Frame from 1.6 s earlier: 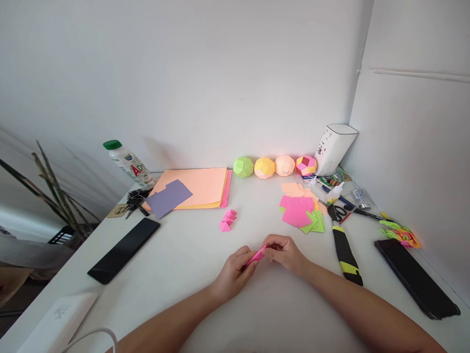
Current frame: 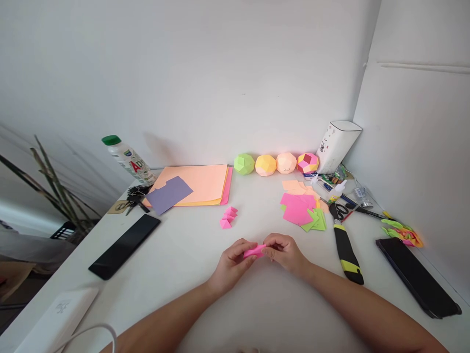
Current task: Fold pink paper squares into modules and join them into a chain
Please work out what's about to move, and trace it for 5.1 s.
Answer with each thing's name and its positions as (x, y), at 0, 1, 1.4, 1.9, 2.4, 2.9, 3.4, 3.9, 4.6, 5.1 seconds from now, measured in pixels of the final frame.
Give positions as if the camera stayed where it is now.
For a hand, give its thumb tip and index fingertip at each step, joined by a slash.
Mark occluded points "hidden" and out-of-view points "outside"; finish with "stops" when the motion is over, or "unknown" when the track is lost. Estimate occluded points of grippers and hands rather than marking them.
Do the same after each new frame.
left hand: (255, 256)/(259, 247) (256, 256)/(265, 253) (255, 257)/(264, 254) (255, 255)/(264, 253) (255, 254)/(258, 249) (255, 253)/(259, 256) (255, 253)/(257, 259) (255, 253)/(256, 261) stops
right hand: (263, 249)/(266, 254) (264, 250)/(265, 252) (265, 250)/(266, 253) (269, 242)/(265, 248) (263, 250)/(263, 251) (260, 254)/(255, 252) (260, 255)/(256, 258) (260, 254)/(258, 261) (261, 257)/(261, 263) (264, 259)/(264, 262)

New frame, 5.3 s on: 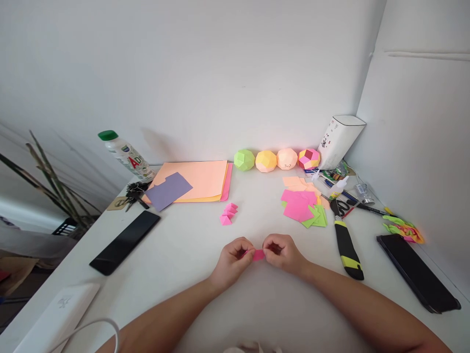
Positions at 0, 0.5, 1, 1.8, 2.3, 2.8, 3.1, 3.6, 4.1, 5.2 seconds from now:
left hand: (255, 251)/(252, 258) (251, 244)/(249, 253) (247, 241)/(247, 247) (257, 257)/(263, 246) (255, 255)/(263, 241) (256, 252)/(263, 246) (256, 251)/(264, 248) (256, 252)/(263, 252) (256, 252)/(261, 256) (256, 249)/(255, 249)
right hand: (267, 253)/(268, 256) (264, 245)/(266, 249) (264, 242)/(265, 244) (261, 247)/(264, 255) (259, 254)/(256, 256) (261, 250)/(263, 250) (262, 249)/(263, 249) (262, 248)/(263, 249) (263, 248)/(263, 252) (262, 249)/(253, 248)

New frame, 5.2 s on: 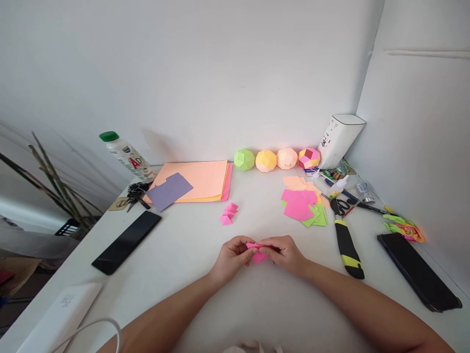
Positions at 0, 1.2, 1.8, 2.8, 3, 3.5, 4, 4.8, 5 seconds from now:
left hand: (256, 248)/(255, 248) (246, 239)/(246, 245) (252, 250)/(249, 253) (251, 243)/(248, 251) (251, 240)/(249, 249) (250, 240)/(249, 243) (251, 240)/(248, 233) (251, 241)/(248, 235) (251, 244)/(246, 241)
right hand: (262, 249)/(254, 248) (262, 247)/(256, 251) (260, 251)/(257, 256) (270, 240)/(271, 242) (264, 246)/(266, 249) (266, 242)/(262, 246) (263, 246)/(256, 245) stops

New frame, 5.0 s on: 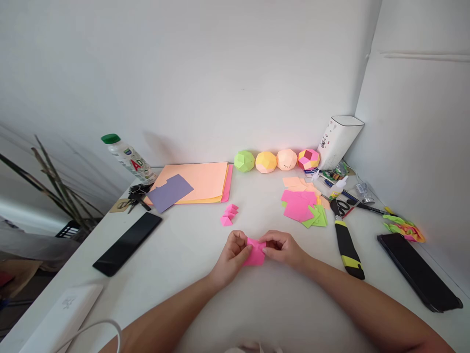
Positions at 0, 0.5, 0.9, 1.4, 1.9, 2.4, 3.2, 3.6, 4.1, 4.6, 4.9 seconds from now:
left hand: (251, 245)/(246, 242) (257, 251)/(258, 242) (257, 251)/(258, 242) (256, 251)/(256, 241) (256, 250)/(256, 243) (257, 251)/(259, 254) (256, 251)/(258, 256) (257, 251)/(259, 254) (256, 251)/(259, 252) (258, 251)/(249, 259) (253, 246)/(245, 257)
right hand: (263, 250)/(258, 245) (262, 248)/(257, 248) (262, 248)/(257, 248) (262, 249)/(255, 250) (262, 251)/(254, 250) (261, 251)/(257, 249) (262, 251)/(260, 255) (262, 251)/(261, 256) (261, 250)/(260, 253) (263, 252)/(265, 257) (264, 253)/(268, 257)

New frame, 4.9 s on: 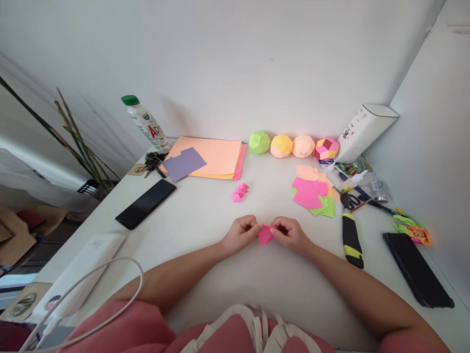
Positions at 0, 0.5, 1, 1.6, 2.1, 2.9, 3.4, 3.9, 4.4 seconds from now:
small folded pink paper square: (265, 234) (267, 236) (263, 220) (266, 228) stops
left hand: (263, 224)/(253, 233) (267, 229)/(257, 238) (261, 219)/(259, 228) (263, 223)/(259, 215) (266, 228)/(264, 225) (268, 230)/(266, 226) (267, 228)/(265, 222) (266, 228)/(270, 230) (266, 229)/(270, 233)
right hand: (271, 232)/(275, 236) (270, 230)/(275, 236) (271, 227)/(270, 231) (272, 225)/(271, 225) (271, 228)/(266, 224) (269, 229)/(266, 228) (270, 230)/(264, 228) (269, 230)/(266, 229) (269, 230)/(267, 231)

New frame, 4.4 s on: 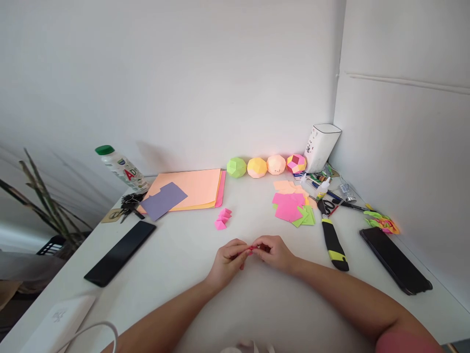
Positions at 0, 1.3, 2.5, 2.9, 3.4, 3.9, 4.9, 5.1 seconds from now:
left hand: (250, 251)/(255, 253) (251, 254)/(246, 262) (246, 242)/(248, 253) (247, 245)/(246, 258) (249, 247)/(248, 260) (250, 247)/(251, 257) (251, 256)/(257, 251) (251, 255)/(251, 247)
right hand: (253, 250)/(252, 252) (255, 257)/(257, 259) (256, 255)/(254, 257) (254, 256)/(251, 259) (254, 256)/(249, 261) (255, 256)/(249, 262) (252, 252)/(252, 249) (251, 250)/(252, 252)

